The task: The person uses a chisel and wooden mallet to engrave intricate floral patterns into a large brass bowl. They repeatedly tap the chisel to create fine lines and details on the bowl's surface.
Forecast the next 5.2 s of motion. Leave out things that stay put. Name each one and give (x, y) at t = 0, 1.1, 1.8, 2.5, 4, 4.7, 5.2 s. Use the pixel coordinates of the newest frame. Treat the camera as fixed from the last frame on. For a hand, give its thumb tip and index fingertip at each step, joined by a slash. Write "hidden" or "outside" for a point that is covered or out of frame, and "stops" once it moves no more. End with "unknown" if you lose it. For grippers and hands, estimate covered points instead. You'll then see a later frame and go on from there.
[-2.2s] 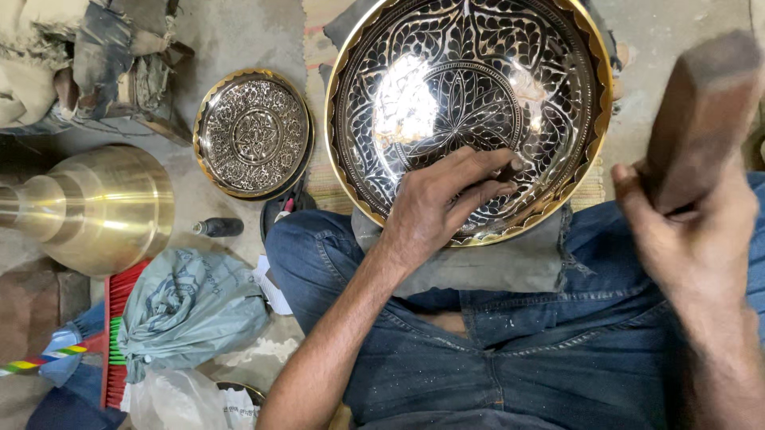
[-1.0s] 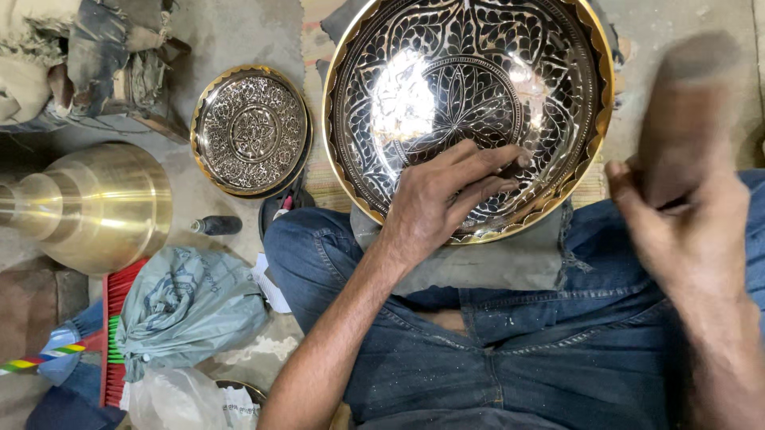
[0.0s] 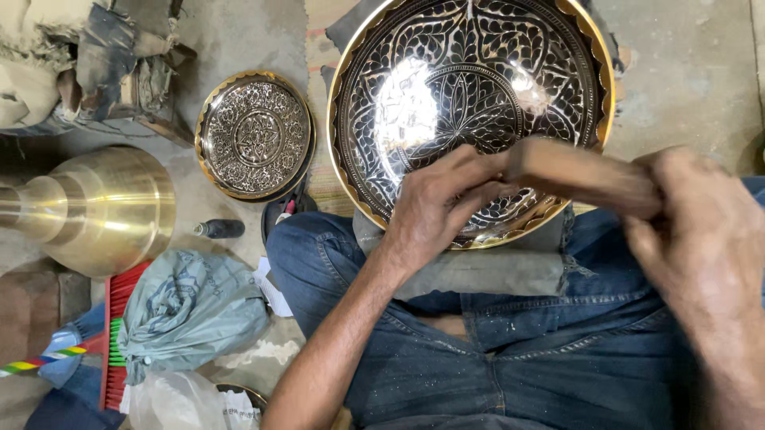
wooden mallet: (586, 177) (717, 124) (695, 128) (618, 162) (580, 174) (700, 124) (661, 134)
small metal chisel: hidden (511, 165) (518, 167) (507, 168) hidden (531, 166) (534, 167)
left hand: (505, 192)/(515, 163) (501, 191)/(512, 153) (498, 196)/(509, 160) (505, 191)/(516, 157) (514, 194)/(518, 156) (516, 196)/(526, 161) (517, 196)/(532, 161)
right hand: (632, 215)/(646, 183) (637, 162)/(655, 144) (626, 160)/(665, 140) (632, 196)/(659, 175) (629, 228)/(643, 198) (626, 187)/(666, 161) (619, 199)/(645, 183)

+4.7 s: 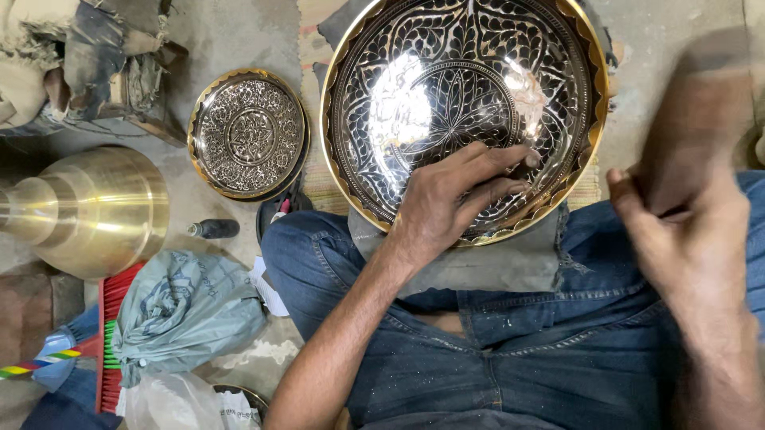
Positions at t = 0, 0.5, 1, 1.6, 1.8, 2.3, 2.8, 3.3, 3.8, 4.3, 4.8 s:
wooden mallet: (693, 119) (654, 129) (703, 126) (570, 173) (704, 154) (604, 167) (564, 169) (682, 129) (591, 157) (704, 131) (709, 126)
small metal chisel: (526, 162) (529, 164) (529, 163) (529, 168) (529, 169) (525, 169) (520, 163) (514, 157) (510, 166) (524, 164) (524, 163)
left hand: (511, 192)/(521, 158) (512, 193)/(527, 157) (512, 193)/(527, 156) (511, 192)/(529, 176) (506, 192)/(528, 158) (503, 193)/(524, 154) (507, 194)/(528, 171) (505, 185)/(516, 154) (508, 192)/(512, 164) (512, 189)/(524, 151) (507, 189)/(520, 154)
right hand: (620, 183)/(659, 157) (614, 195)/(639, 178) (621, 182)/(650, 168) (619, 215)/(625, 183) (618, 187)/(636, 173) (621, 185)/(649, 159) (610, 216)/(620, 188) (630, 178)/(678, 145) (634, 189)/(644, 157) (626, 173)/(647, 166) (623, 164)/(645, 150)

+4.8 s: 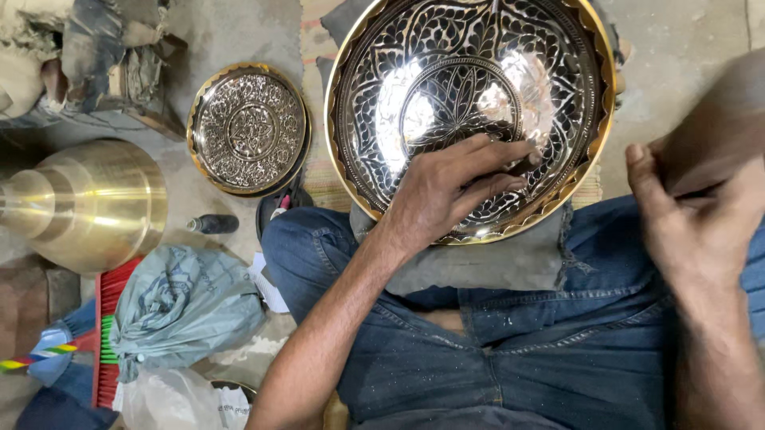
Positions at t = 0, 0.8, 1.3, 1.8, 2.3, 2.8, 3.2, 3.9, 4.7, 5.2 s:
wooden mallet: (715, 125) (594, 163) (608, 165) (675, 140) (601, 168) (614, 166) (609, 146) (636, 119) (615, 125) (673, 94)
small metal chisel: (528, 161) (528, 166) (528, 170) (537, 169) (523, 175) (525, 159) (497, 149) (500, 153) (505, 150) (508, 151)
left hand: (510, 187)/(524, 152) (511, 188)/(532, 146) (512, 194)/(539, 152) (515, 191)/(544, 158) (515, 190)/(542, 153) (509, 185)/(529, 153) (498, 173)/(496, 138) (500, 175)/(501, 142) stops
right hand: (628, 163)/(650, 150) (641, 191)/(649, 153) (644, 175)/(649, 147) (631, 151)/(663, 126) (635, 182)/(640, 158) (631, 174)/(652, 148) (623, 168)/(644, 130) (643, 150)/(664, 117) (641, 165)/(660, 126) (632, 141)/(677, 106)

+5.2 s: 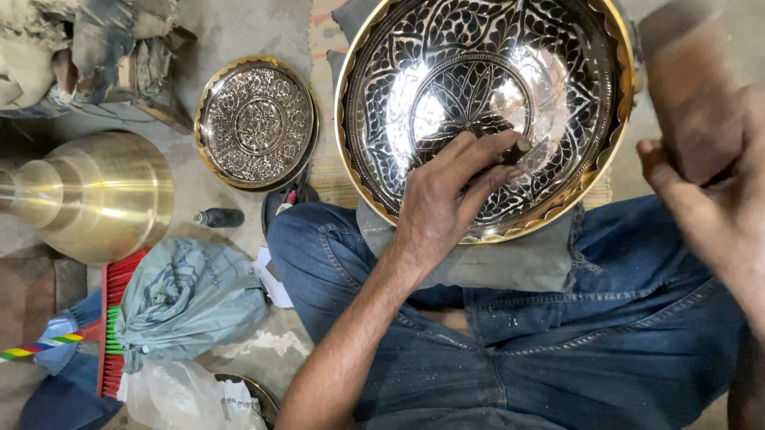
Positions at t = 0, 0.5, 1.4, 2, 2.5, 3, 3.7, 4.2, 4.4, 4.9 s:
wooden mallet: (690, 93) (735, 113) (727, 89) (626, 148) (599, 160) (620, 147) (738, 125) (690, 112) (679, 123) (599, 160)
small metal chisel: (518, 149) (519, 149) (518, 149) (517, 157) (508, 163) (513, 162) (522, 156) stops
left hand: (509, 173)/(513, 137) (509, 174)/(515, 137) (510, 178)/(515, 138) (505, 182)/(515, 141) (502, 186)/(510, 143) (501, 186)/(510, 146) (511, 181)/(520, 142) stops
right hand: (645, 141)/(693, 106) (666, 165)/(682, 147) (690, 163)/(697, 156) (654, 192)/(667, 153) (658, 194)/(667, 164) (640, 189)/(672, 165) (652, 154)/(665, 145) (647, 158)/(694, 135) (647, 165)/(685, 134) (654, 191)/(667, 167)

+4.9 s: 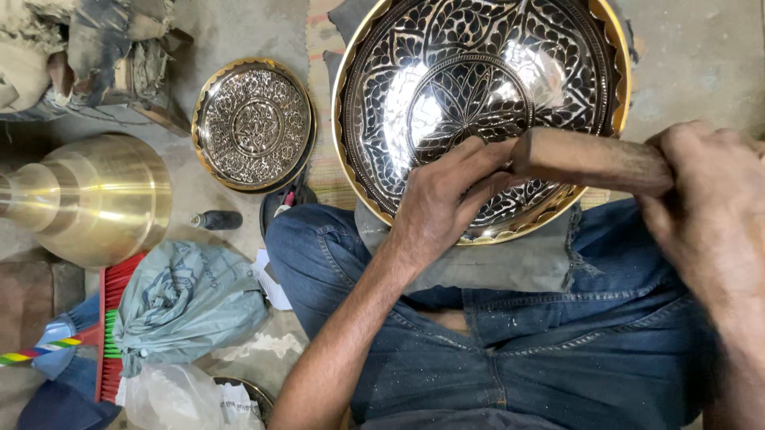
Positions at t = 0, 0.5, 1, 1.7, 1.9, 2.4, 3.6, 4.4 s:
large engraved brass bowl: (480, 105) (480, 105) (480, 105) (480, 105) (480, 105) (483, 111) (472, 117) (476, 127)
wooden mallet: (595, 160) (633, 142) (598, 164) (698, 140) (730, 94) (716, 104) (633, 130) (642, 92)
small metal chisel: (523, 159) (524, 162) (478, 168) (403, 179) (259, 166) (345, 166) (337, 154) hidden
left hand: (508, 184)/(516, 143) (508, 186)/(521, 147) (507, 189)/(523, 151) (432, 163)/(430, 158) (267, 150)/(244, 140) (372, 152)/(361, 127) (359, 132)/(343, 110) (362, 149)/(355, 126)
right hand: (651, 190)/(663, 168) (630, 189)/(659, 165) (647, 194)/(659, 172) (679, 155)/(694, 144) (686, 106)/(690, 128) (668, 87)/(675, 70) (587, 175)/(602, 148) (607, 157)/(644, 106)

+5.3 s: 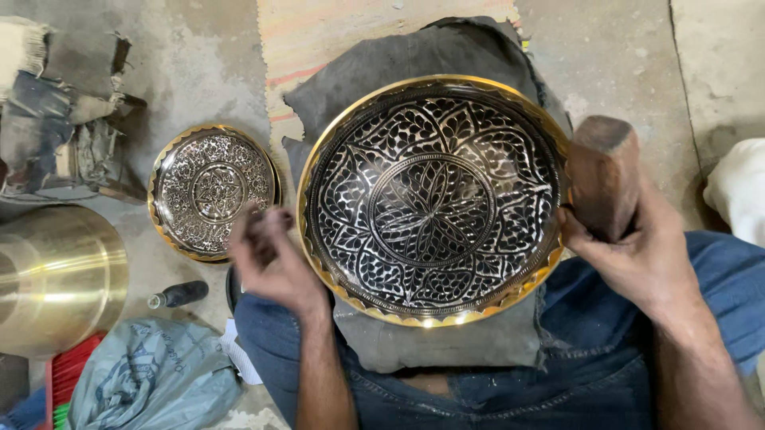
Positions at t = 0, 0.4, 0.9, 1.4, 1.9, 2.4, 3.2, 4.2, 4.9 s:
wooden mallet: (601, 177) (596, 168) (543, 213) (535, 204) (525, 178) (534, 173) (531, 185) (537, 211) (541, 187)
small metal chisel: (265, 233) (438, 249) (450, 252) (441, 244) (443, 249) (443, 245) (444, 246) (448, 247) (453, 246)
left hand: (277, 213)/(256, 205) (457, 258)/(445, 231) (460, 259)/(447, 234) (451, 253)/(444, 232) (453, 252)/(444, 233) (458, 252)/(446, 232) (449, 255)/(438, 230) (453, 258)/(445, 230) (460, 257)/(449, 231)
right hand: (561, 223)/(585, 177) (560, 223)/(593, 170) (594, 243)/(573, 189) (588, 211)/(596, 178) (581, 197)/(596, 168) (579, 193)/(593, 150) (607, 208)/(593, 161) (596, 207)/(595, 172) (587, 225)/(597, 191)

